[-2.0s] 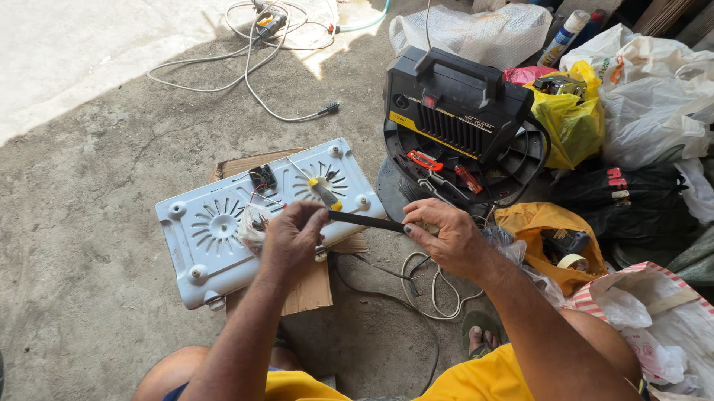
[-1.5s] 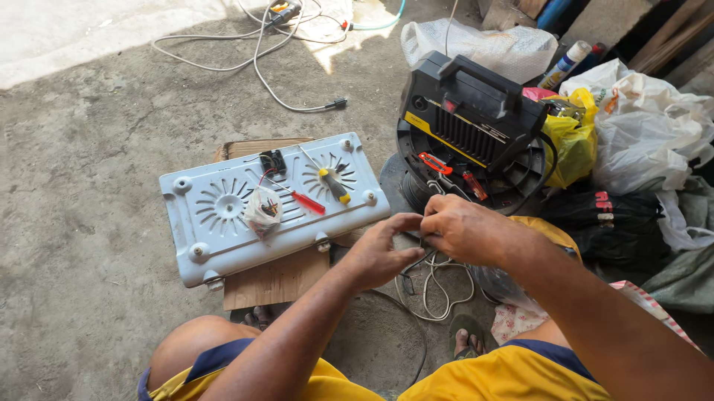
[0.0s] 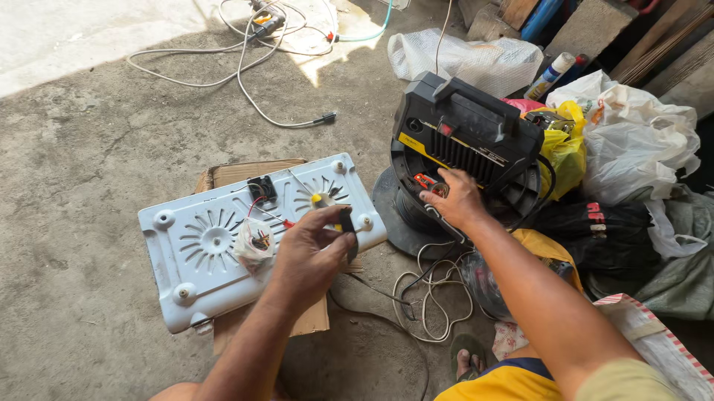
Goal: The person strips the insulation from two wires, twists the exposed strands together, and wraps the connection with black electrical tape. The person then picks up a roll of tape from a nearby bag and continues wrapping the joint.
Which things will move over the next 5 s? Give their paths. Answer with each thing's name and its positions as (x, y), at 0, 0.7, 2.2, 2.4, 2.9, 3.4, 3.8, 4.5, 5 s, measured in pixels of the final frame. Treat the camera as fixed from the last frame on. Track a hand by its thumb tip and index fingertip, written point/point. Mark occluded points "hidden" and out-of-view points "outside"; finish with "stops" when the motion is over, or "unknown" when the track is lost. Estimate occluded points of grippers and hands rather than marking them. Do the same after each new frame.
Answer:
strip of black electrical tape: (348, 228) (496, 236) (532, 224) (505, 224) (442, 235) (403, 229) (394, 220) (386, 250) (382, 254)
roll of black electrical tape: (440, 190) (502, 210) stops
black spliced cable: (382, 293) (382, 293) (395, 310) (393, 316) (419, 288) (398, 286) (399, 282) (389, 283) (402, 286)
left hand: (351, 240)/(349, 216) (417, 237)/(395, 205) (377, 305)/(372, 284) (381, 307)/(372, 301) (387, 288)/(378, 294) (364, 271)/(353, 243) (383, 283)/(383, 277) (364, 280)/(377, 280) (383, 286)/(377, 287)
right hand: (422, 193)/(439, 166) (506, 246)/(496, 243) (533, 242)/(531, 231) (504, 243)/(501, 230) (450, 260)/(440, 228) (407, 283)/(410, 228) (400, 277)/(400, 222) (391, 264)/(381, 243) (387, 267)/(379, 246)

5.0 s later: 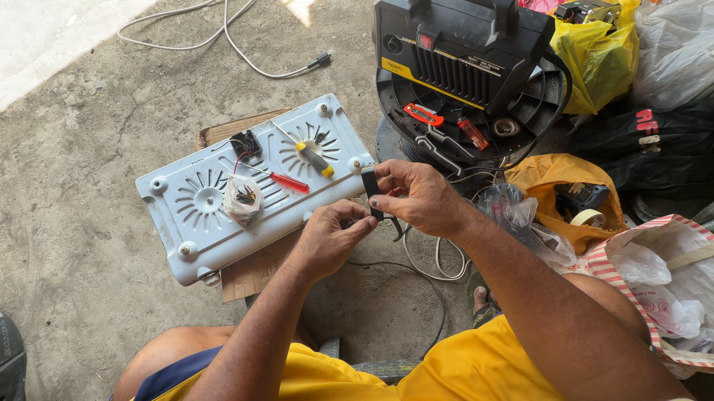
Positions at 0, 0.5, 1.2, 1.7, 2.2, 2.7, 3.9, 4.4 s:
strip of black electrical tape: (371, 190) (366, 207) (375, 212) (377, 220) (379, 220) (372, 207) (382, 220) (377, 229)
black spliced cable: (382, 219) (373, 213) (377, 211) (379, 213) (380, 210) (381, 204) (377, 214) (380, 219)
left hand: (376, 223)/(372, 225) (366, 213)/(365, 218) (369, 218)/(368, 216) (365, 231)/(371, 218) (375, 222)/(374, 206) (365, 202)/(366, 214) (372, 209)/(379, 221) (371, 210)/(373, 224)
right hand: (376, 203)/(368, 183) (380, 211)/(374, 187) (382, 212)/(381, 209) (392, 213)/(388, 205) (393, 210)/(389, 201) (389, 206)/(396, 197) (375, 221)/(374, 210) (383, 239)/(390, 250)

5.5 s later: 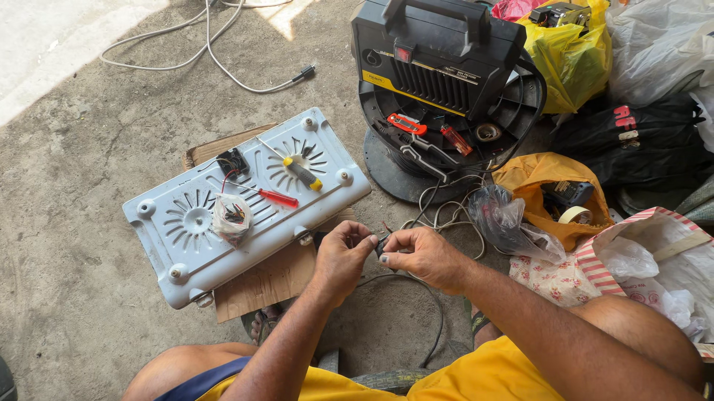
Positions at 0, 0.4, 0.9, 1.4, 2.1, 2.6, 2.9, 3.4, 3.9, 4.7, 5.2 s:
strip of black electrical tape: (380, 247) (382, 242) (362, 220) (372, 212) (380, 248) (391, 230) (359, 208) (382, 233) (373, 230) (384, 228) (375, 232)
black spliced cable: (379, 239) (375, 241) (370, 216) (371, 213) (376, 217) (381, 223) (377, 220) (375, 225) (371, 225) (381, 227) (383, 225)
left hand: (378, 237)/(372, 237) (379, 242)/(380, 237) (357, 215)/(363, 225) (366, 221)/(365, 219) (365, 215)/(367, 226) (378, 232)/(378, 223) (363, 219)/(365, 222) (370, 227)/(371, 236) (366, 223)/(371, 235) (376, 230)/(378, 229) (368, 228)/(370, 233)
right hand: (383, 261)/(384, 261) (396, 219)/(383, 232) (392, 219)/(379, 199) (385, 212)/(370, 194) (376, 238)/(374, 200) (392, 211)/(388, 188) (387, 224)/(400, 177) (381, 223)/(389, 183) (375, 239)/(371, 234) (391, 227)/(391, 233) (392, 235)/(388, 213)

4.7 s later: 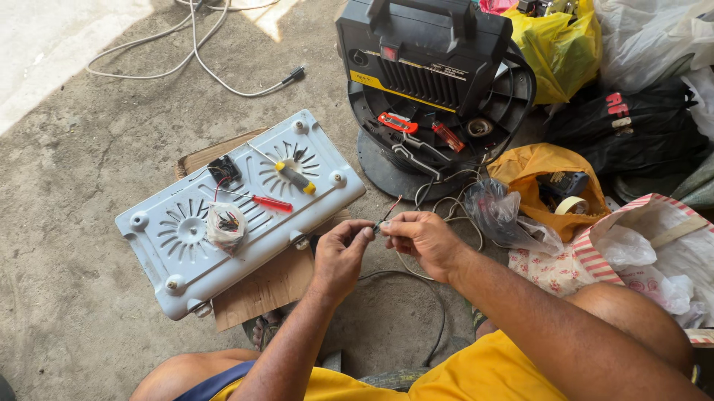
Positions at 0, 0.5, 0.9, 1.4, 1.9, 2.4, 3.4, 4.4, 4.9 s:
strip of black electrical tape: (379, 227) (371, 232) (372, 222) (373, 234) (351, 213) (365, 210) (366, 199) (373, 219) (369, 206)
black spliced cable: (377, 226) (379, 224) (373, 227) (372, 228) (364, 200) (363, 208) (374, 209) (373, 211) (373, 204)
left hand: (372, 230)/(374, 228) (364, 228)/(366, 233) (368, 227)/(364, 227) (366, 231)/(372, 239) (341, 207)/(344, 209) (356, 207)/(363, 214) (367, 210)/(361, 203) (368, 227)/(360, 205) (368, 206)/(370, 215)
right hand: (386, 226)/(387, 232) (388, 234)/(384, 212) (379, 233)/(376, 225) (377, 237)/(375, 229) (386, 195)/(384, 197) (373, 222)/(371, 211) (381, 208)/(390, 190) (383, 211)/(384, 195) (377, 207)/(383, 192)

